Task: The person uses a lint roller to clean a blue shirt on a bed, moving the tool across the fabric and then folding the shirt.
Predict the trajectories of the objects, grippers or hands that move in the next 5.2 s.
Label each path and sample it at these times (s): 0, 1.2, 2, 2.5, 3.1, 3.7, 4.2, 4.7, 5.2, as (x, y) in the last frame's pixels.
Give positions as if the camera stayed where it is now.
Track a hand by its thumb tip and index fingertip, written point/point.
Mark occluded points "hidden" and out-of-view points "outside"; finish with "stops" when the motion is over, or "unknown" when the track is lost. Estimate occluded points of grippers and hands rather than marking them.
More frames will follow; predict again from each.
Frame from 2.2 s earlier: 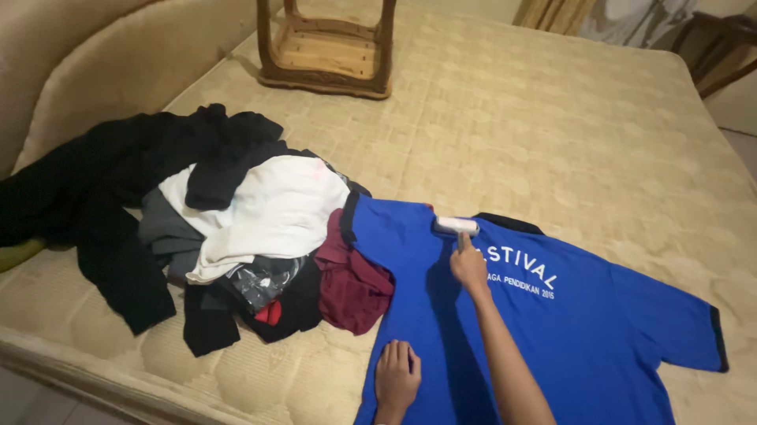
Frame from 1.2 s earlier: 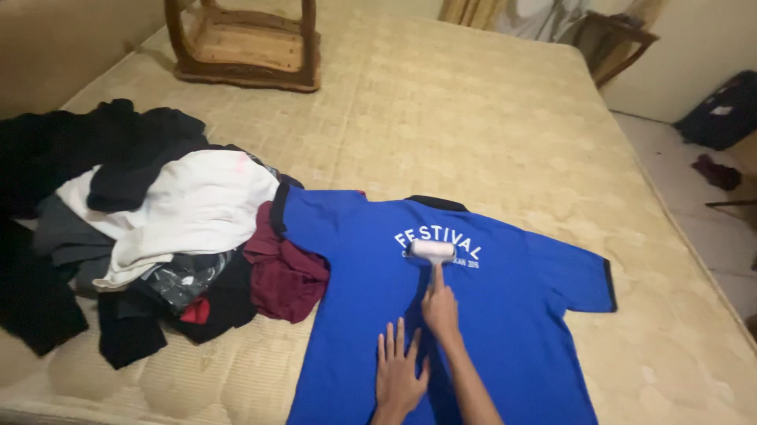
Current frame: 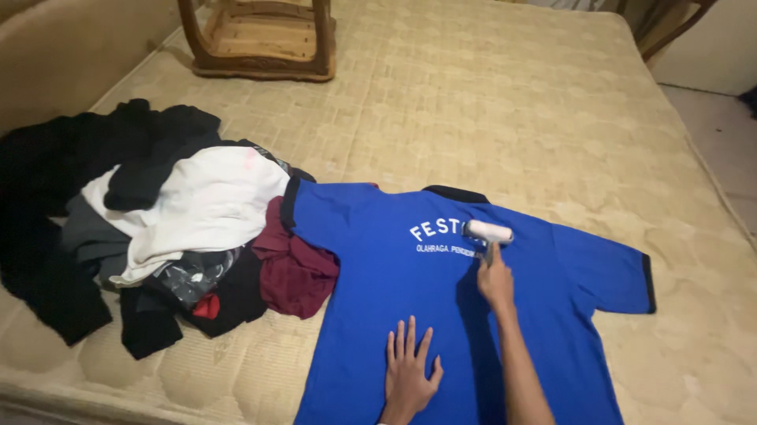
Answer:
lint roller with gray handle: (490, 237) (437, 197) (494, 253) (496, 213) (524, 266) (531, 244) (562, 346) (545, 223) (569, 385)
left hand: (438, 360)/(428, 327) (441, 357)/(429, 323) (440, 360)/(429, 329) (432, 356)/(423, 325) (497, 370)/(491, 335) (495, 370)/(491, 337) (495, 372)/(491, 339) (489, 372)/(486, 338) (486, 369)/(483, 337)
right hand: (483, 259)/(496, 239) (435, 217)/(447, 194) (490, 289)/(500, 264) (491, 240)/(505, 218) (517, 302)/(529, 279) (526, 277)/(535, 253) (555, 400)/(569, 369) (536, 248)/(546, 228) outside/(584, 407)

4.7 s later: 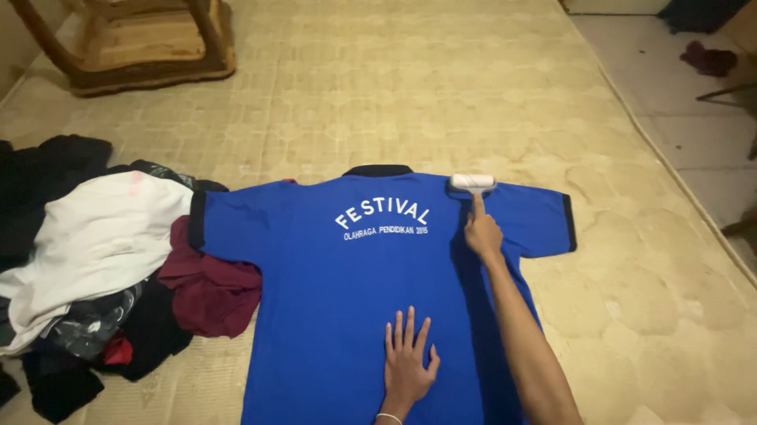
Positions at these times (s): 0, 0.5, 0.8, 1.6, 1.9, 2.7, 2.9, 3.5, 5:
lint roller with gray handle: (474, 188) (511, 344) (500, 358) (522, 372) (525, 391) (528, 404) outside (528, 371) outside
left hand: (432, 350)/(426, 317) (430, 347)/(424, 316) (430, 352)/(424, 321) outside/(451, 384) outside/(453, 387) outside/(450, 389) outside/(451, 387) outside/(451, 392) outside
right hand: (469, 214)/(477, 193) (512, 393)/(525, 363) (497, 409)/(512, 381) outside/(539, 404) outside outside outside outside/(547, 402) outside

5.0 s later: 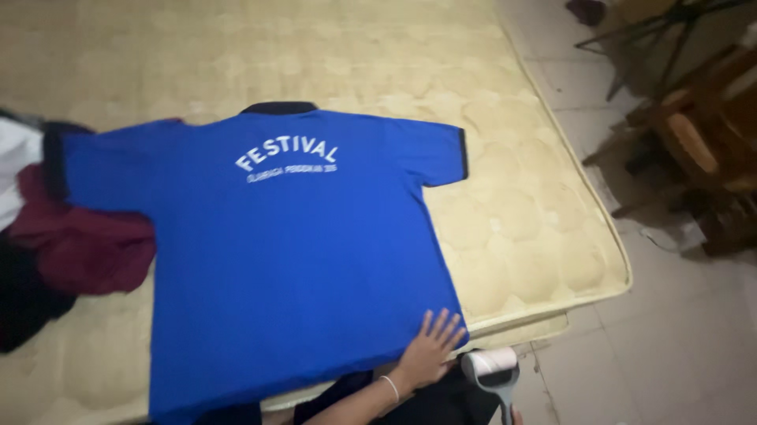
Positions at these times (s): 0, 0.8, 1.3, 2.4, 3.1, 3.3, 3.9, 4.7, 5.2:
lint roller with gray handle: (496, 373) (381, 320) (227, 332) (258, 354) (430, 298) (374, 302) (329, 309) (362, 270) (305, 323)
left hand: (456, 364)/(463, 329) (231, 403)/(194, 358) (231, 381)/(153, 349) (204, 341)/(194, 322) (261, 333)/(253, 314) (259, 334)/(251, 316) (257, 330)/(249, 315) (222, 347)/(195, 327) (194, 350)/(177, 334)
right hand: (490, 395)/(494, 366) (427, 325)/(406, 305) (274, 344)/(259, 316) (308, 344)/(292, 330) (467, 300)/(457, 284) (412, 301)/(401, 285) (357, 318)/(356, 293) (387, 261)/(379, 250) (341, 319)/(328, 303)

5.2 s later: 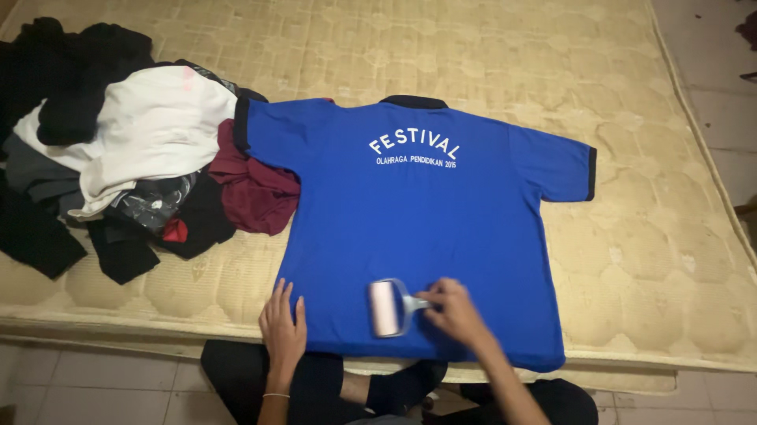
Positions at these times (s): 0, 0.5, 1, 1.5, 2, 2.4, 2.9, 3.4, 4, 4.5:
lint roller with gray handle: (395, 307) (477, 306) (290, 303) (490, 307) (322, 314) (434, 322) (483, 256) (298, 285) (513, 285) (375, 243)
left hand: (301, 301)/(290, 284) (281, 298)/(267, 286) (269, 296)/(267, 287) (323, 282)/(315, 265) (288, 284)/(286, 264) (314, 296)/(308, 276) (284, 287)/(285, 272) (287, 285)/(276, 268) (308, 264)/(300, 248) (309, 256)/(291, 233)
right hand: (428, 314)/(419, 295) (510, 319)/(504, 298) (313, 324)/(311, 306) (520, 320)/(516, 300) (353, 328)/(346, 309) (466, 333)/(460, 316) (510, 262)/(506, 252) (328, 293)/(317, 275) (546, 296)/(539, 280) (400, 244)/(394, 232)

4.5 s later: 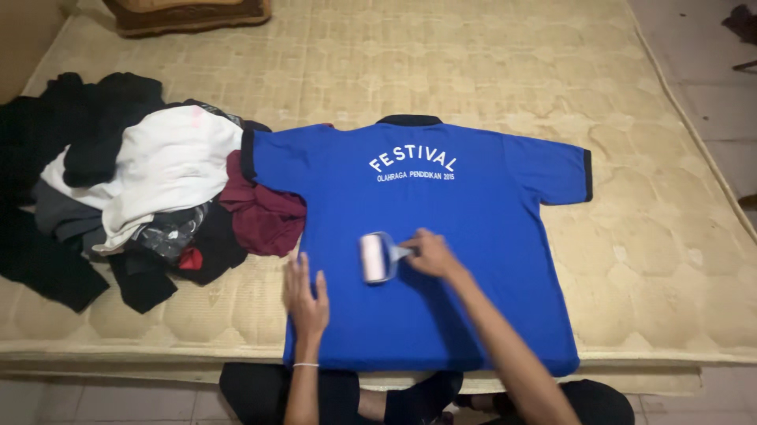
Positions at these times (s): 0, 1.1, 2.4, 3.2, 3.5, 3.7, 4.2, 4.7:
lint roller with gray handle: (383, 256) (537, 315) (521, 303) (533, 352) (504, 363) (423, 318) (335, 256) (343, 322)
left hand: (320, 274)/(301, 252) (502, 314)/(501, 285) (516, 363)/(517, 335) (417, 321)/(421, 310) (314, 324)/(297, 314) (307, 322)/(292, 315) (325, 323)/(319, 308) (343, 358)/(332, 337)
right hand: (408, 256)/(401, 244) (545, 356)/(555, 340) (520, 342)/(535, 325) (528, 392)/(546, 374) (513, 405)/(524, 382) (446, 351)/(448, 325) (344, 295)/(355, 268) (385, 368)/(378, 334)

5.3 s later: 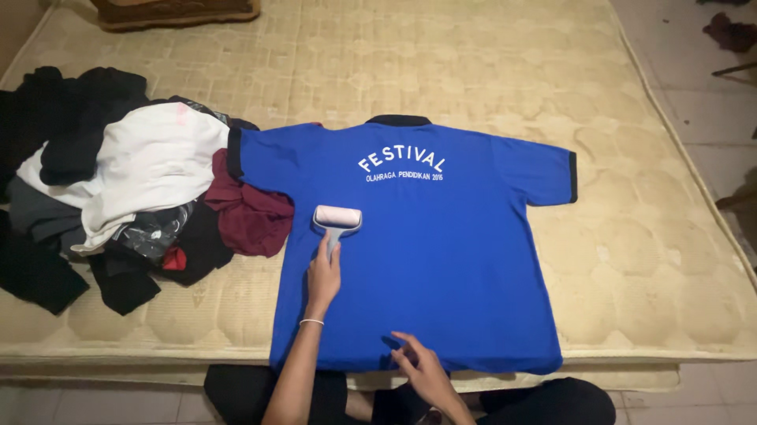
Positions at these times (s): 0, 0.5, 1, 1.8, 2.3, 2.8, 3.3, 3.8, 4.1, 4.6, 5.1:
lint roller with gray handle: (337, 226) (322, 321) (326, 315) (328, 305) (340, 229) (343, 142) (345, 170) (348, 296) (347, 303) (357, 250) (355, 217)
left hand: (336, 247)/(327, 233) (325, 358)/(313, 338) (328, 351)/(317, 332) (332, 343)/(317, 315) (348, 258)/(331, 235) (355, 174)/(337, 145) (353, 202)/(336, 173) (354, 344)/(334, 305) (354, 347)/(333, 314) (370, 301)/(345, 256) (365, 292)/(352, 264)
right hand: (394, 355)/(392, 334) (408, 297)/(414, 273) (405, 283)/(418, 260) (405, 283)/(418, 260) (422, 241)/(441, 223) (423, 243)/(439, 224) (424, 241)/(440, 222) (423, 241)/(440, 224) (425, 239)/(440, 222) (364, 286)/(370, 264) (356, 260)/(368, 230)

